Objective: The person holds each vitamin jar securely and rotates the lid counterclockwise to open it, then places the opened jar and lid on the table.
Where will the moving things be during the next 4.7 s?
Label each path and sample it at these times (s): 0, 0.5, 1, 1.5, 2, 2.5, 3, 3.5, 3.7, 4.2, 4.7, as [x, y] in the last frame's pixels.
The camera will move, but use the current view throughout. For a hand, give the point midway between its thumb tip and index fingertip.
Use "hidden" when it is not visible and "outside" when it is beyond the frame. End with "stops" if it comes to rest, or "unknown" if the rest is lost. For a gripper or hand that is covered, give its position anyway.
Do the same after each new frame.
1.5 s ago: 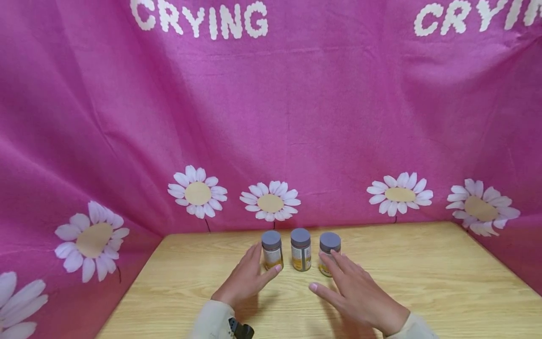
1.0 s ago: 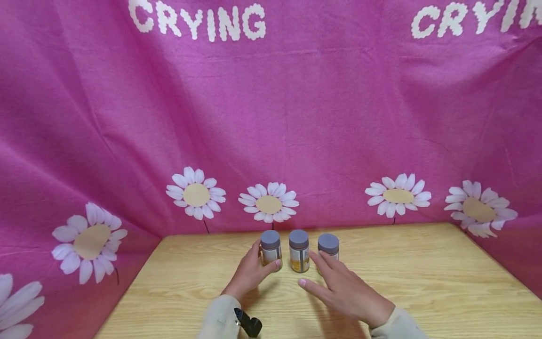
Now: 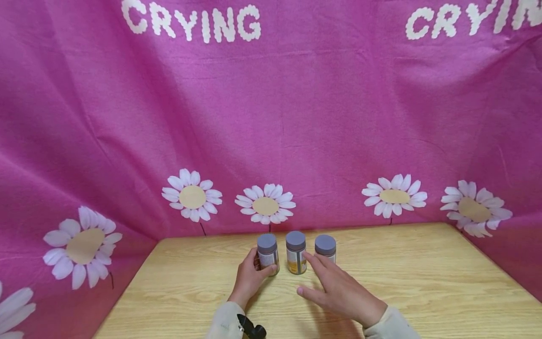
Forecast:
vitamin jar with white and yellow label: [268, 259] [271, 269] [285, 283] [302, 296] stops
gray jar lid with orange inside: [267, 242] [270, 252] [289, 265] [314, 281] [318, 284] stops
left hand: [275, 252] [279, 261] [293, 274] [309, 288] stops
right hand: [300, 264] [300, 266] [299, 270] [305, 273] [310, 280] [312, 282] [313, 282] [312, 280] [311, 280] stops

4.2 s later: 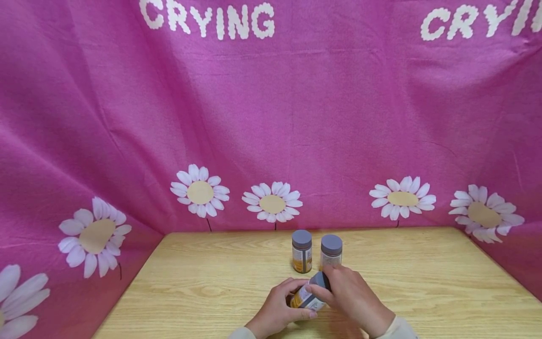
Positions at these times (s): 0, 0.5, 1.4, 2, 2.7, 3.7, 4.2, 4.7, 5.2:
right hand: [316, 280] [315, 281] [324, 277] [321, 280] [320, 280] [320, 276] [326, 274] [326, 278] [322, 279]

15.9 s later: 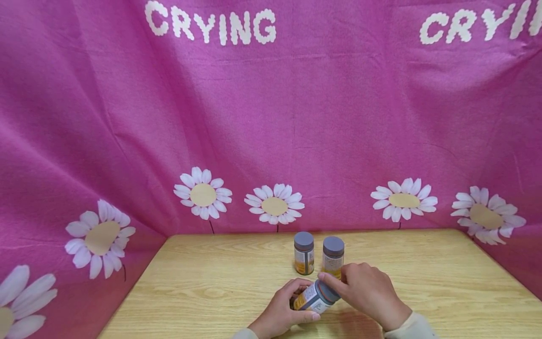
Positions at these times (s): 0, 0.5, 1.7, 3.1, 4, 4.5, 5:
gray jar lid with orange inside: [328, 288] [328, 288] [328, 288] [331, 287] [335, 284] [338, 281] [340, 280]

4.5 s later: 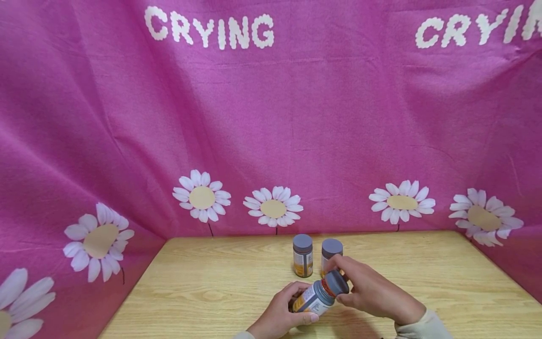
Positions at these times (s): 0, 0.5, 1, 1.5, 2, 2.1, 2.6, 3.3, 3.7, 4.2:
vitamin jar with white and yellow label: [313, 299] [312, 298] [310, 295] [303, 289] [291, 277] [288, 275] [278, 266] [271, 261] stops
gray jar lid with orange inside: [336, 283] [339, 282] [342, 282] [348, 285] [353, 288] [352, 289] [355, 295] [357, 299] stops
left hand: [317, 293] [316, 292] [313, 286] [307, 279] [295, 269] [294, 267] [282, 258] [276, 255] [274, 253] [272, 253]
right hand: [331, 280] [333, 280] [337, 279] [344, 284] [350, 286] [352, 288] [355, 293] [357, 296] stops

